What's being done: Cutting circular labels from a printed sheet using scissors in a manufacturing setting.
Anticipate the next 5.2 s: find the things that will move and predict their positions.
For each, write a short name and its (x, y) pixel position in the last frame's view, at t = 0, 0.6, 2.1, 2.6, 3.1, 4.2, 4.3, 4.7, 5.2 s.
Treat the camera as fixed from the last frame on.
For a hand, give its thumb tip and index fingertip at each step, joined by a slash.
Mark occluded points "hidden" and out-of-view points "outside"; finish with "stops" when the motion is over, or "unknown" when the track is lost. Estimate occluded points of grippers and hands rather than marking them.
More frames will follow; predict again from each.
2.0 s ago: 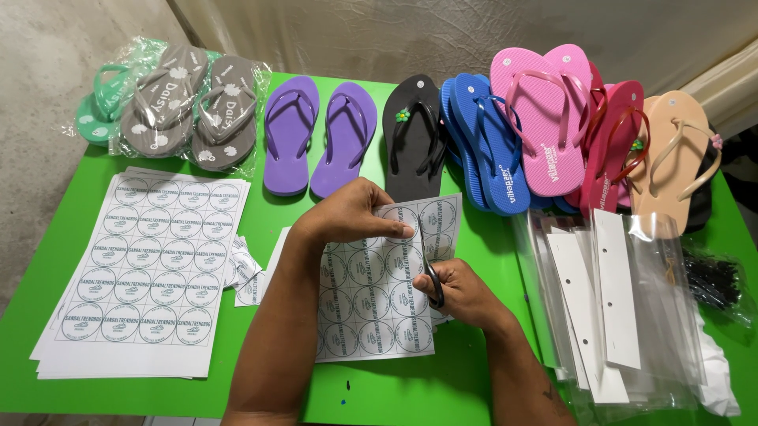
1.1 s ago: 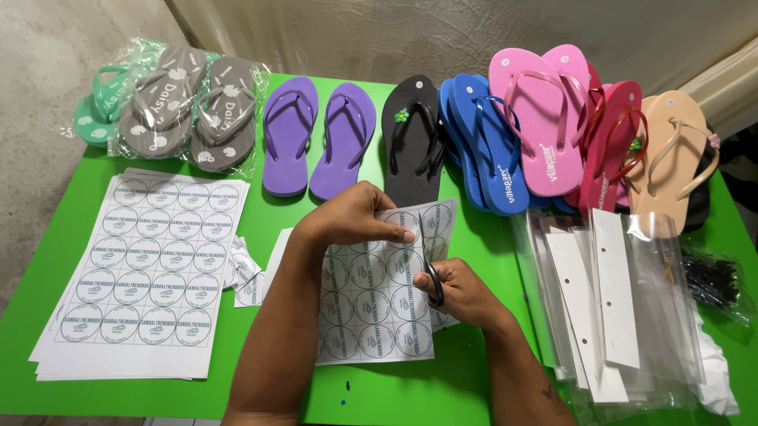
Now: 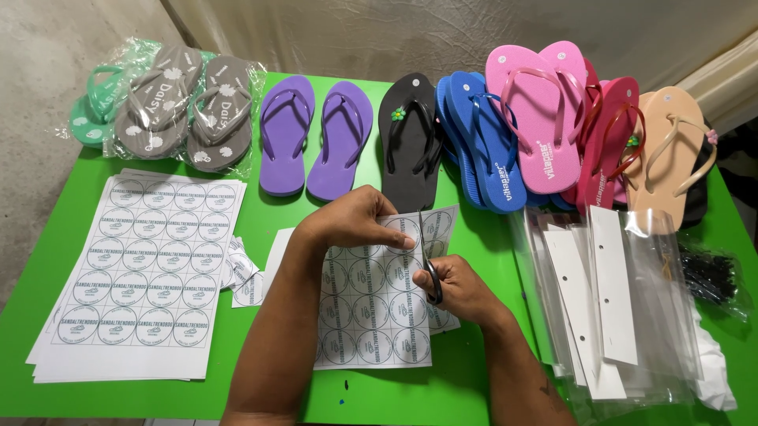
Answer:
black-handled scissors: (429, 267) (428, 268) (535, 241) (520, 246) (558, 289) (506, 234) (512, 233) (509, 234) (491, 230)
printed sheet of circular labels: (373, 293) (373, 294) (513, 152) (492, 164) (460, 191) stops
strip of circular labels: hidden hidden (428, 282) (421, 267) (377, 164) (435, 210) (447, 201) (436, 202) (398, 214)
left hand: (406, 247)/(404, 236) (405, 248)/(403, 235) (376, 221)/(363, 206) (389, 225)/(381, 221) (370, 141)/(358, 129) (419, 173)/(411, 170) (440, 179)/(427, 208) (445, 224)/(439, 234) (428, 233)/(423, 230)
right hand: (412, 269)/(435, 295) (409, 270)/(436, 296) (507, 213)/(506, 236) (488, 216)/(511, 217) (517, 248)/(568, 235) (463, 225)/(488, 223) (471, 221)/(494, 222) (471, 222)/(492, 220) (448, 233)/(471, 220)

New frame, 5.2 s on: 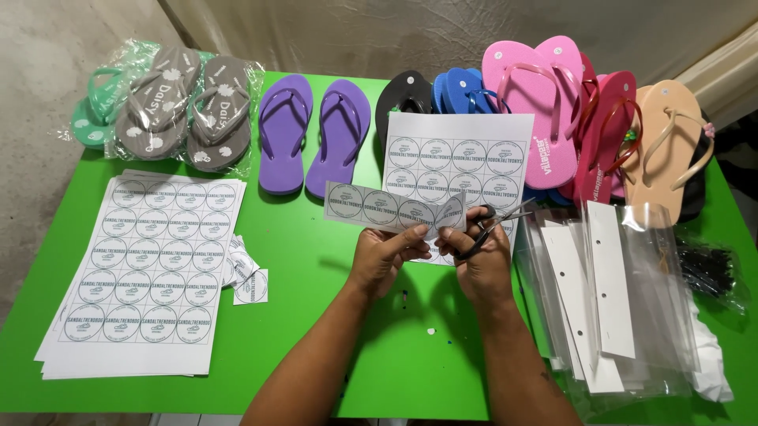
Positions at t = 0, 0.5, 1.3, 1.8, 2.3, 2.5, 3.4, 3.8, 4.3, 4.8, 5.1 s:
black-handled scissors: (488, 225) (447, 233) (423, 262) stops
strip of circular labels: (396, 211) (355, 194) (380, 210) (382, 210) (384, 209) (384, 209) stops
left hand: (426, 229)/(421, 226) (386, 205)/(384, 204) (413, 223)/(407, 222) (417, 223)/(409, 220) (419, 222)/(410, 218) (416, 222)/(409, 218) (414, 220)/(407, 216) stops
right hand: (446, 229)/(468, 216) (432, 232)/(416, 241) (405, 265)/(416, 290) (404, 263)/(413, 291) (407, 262)/(414, 290) (408, 262)/(414, 291) (402, 262)/(412, 293) stops

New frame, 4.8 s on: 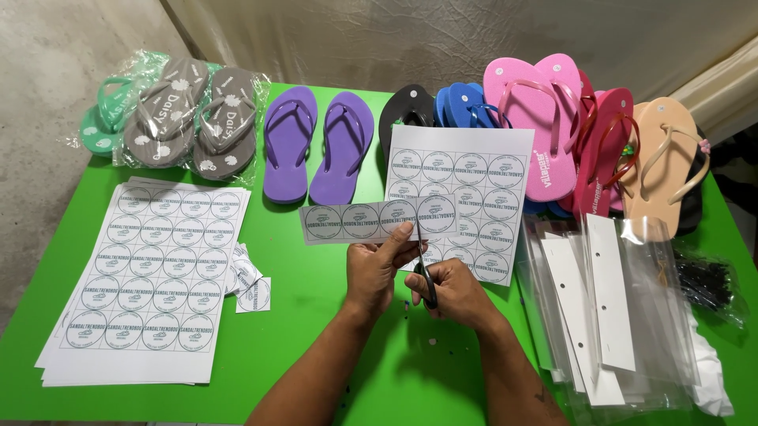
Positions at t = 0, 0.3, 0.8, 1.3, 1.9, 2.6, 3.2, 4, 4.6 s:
strip of circular labels: (379, 220) (381, 219) (383, 221) (387, 223) (388, 225) (394, 227) (400, 228) stops
left hand: (415, 226)/(409, 226) (416, 228)/(410, 229) (416, 226)/(411, 229) (418, 231)/(412, 230) (421, 229)/(413, 224) (424, 232)/(418, 226) (427, 235)/(420, 226) (424, 243)/(417, 233) (424, 247)/(421, 239)
right hand: (403, 276)/(416, 304) (404, 273)/(419, 303) (406, 275)/(418, 303) (408, 272)/(419, 299) (409, 272)/(420, 300) (410, 270)/(424, 298) (415, 269)/(425, 296) (415, 267)/(424, 296) (415, 265)/(430, 296)

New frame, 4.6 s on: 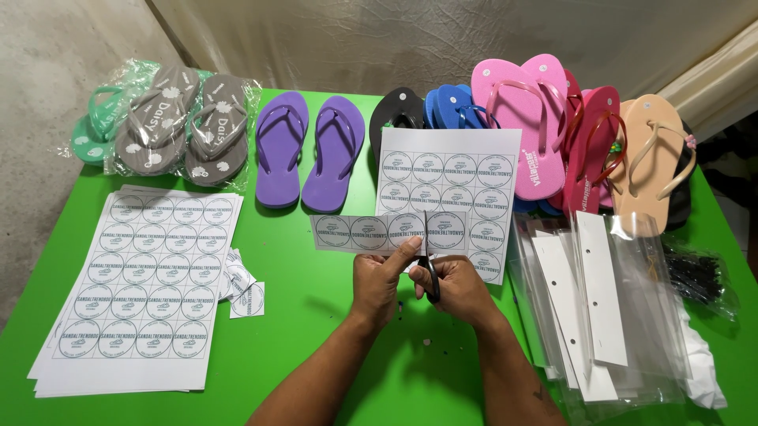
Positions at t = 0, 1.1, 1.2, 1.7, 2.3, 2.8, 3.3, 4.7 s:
black-handled scissors: (429, 265) (436, 277) (459, 251) (478, 244) (459, 242) (421, 272) stops
strip of circular labels: (387, 232) (337, 226) (334, 229) (309, 241) stops
single square label with circular logo: hidden (391, 221) (394, 220) (413, 238) (394, 224) (387, 220) (395, 227) (396, 228)
left hand: (416, 248)/(413, 240) (391, 230)/(381, 222) (395, 225)/(385, 218) (366, 229)/(398, 230) (396, 224)/(392, 230) (387, 224)/(384, 236) (395, 223)/(382, 246) (396, 223)/(385, 244)
right hand: (407, 266)/(423, 297) (413, 302)/(423, 304) (424, 275)/(430, 258) (433, 246)/(451, 235) (438, 245)/(430, 248) (409, 277)/(407, 297) (405, 280)/(408, 304) (404, 277)/(413, 307)

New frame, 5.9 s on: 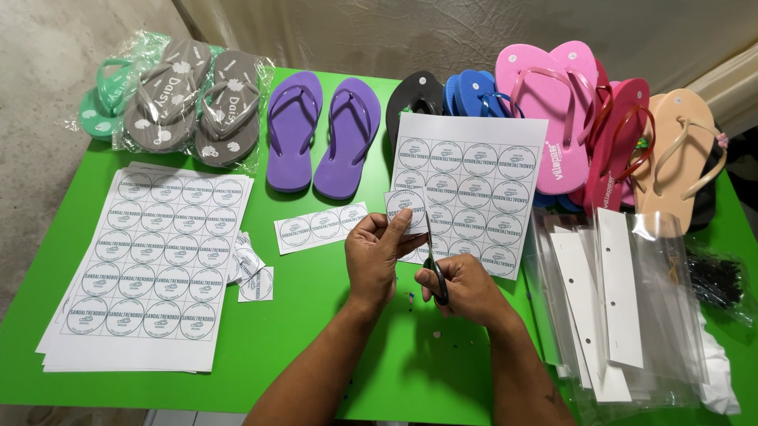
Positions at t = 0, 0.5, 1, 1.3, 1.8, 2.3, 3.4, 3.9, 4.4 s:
single square label with circular logo: (406, 213) (405, 213) (404, 214) (405, 214) (408, 217) (409, 220) (414, 222) stops
left hand: (407, 212)/(396, 231) (407, 211)/(400, 225) (410, 212)/(406, 222) (410, 212)/(406, 222) (412, 216)/(408, 225) (414, 217)/(410, 225) (418, 221)/(414, 230) (421, 223)/(416, 230) (427, 224)/(422, 231)

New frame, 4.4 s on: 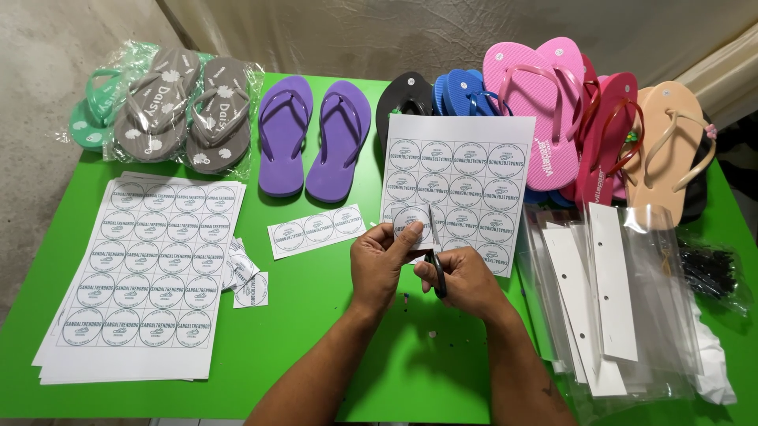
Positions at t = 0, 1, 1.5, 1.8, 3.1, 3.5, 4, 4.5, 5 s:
single square label with circular logo: (411, 226) (413, 227) (413, 227) (413, 227) (385, 211) (394, 215) (399, 219) stops
left hand: (418, 225)/(414, 232) (419, 224)/(415, 231) (420, 226)/(416, 232) (419, 227)/(415, 232) (392, 211)/(385, 209) (400, 214)/(384, 205) (406, 216)/(391, 207) stops
right hand: (414, 263)/(425, 291) (416, 263)/(427, 291) (417, 262)/(428, 289) (416, 262)/(430, 291) (426, 250)/(412, 268) (410, 267)/(407, 290) (409, 268)/(411, 295) stops

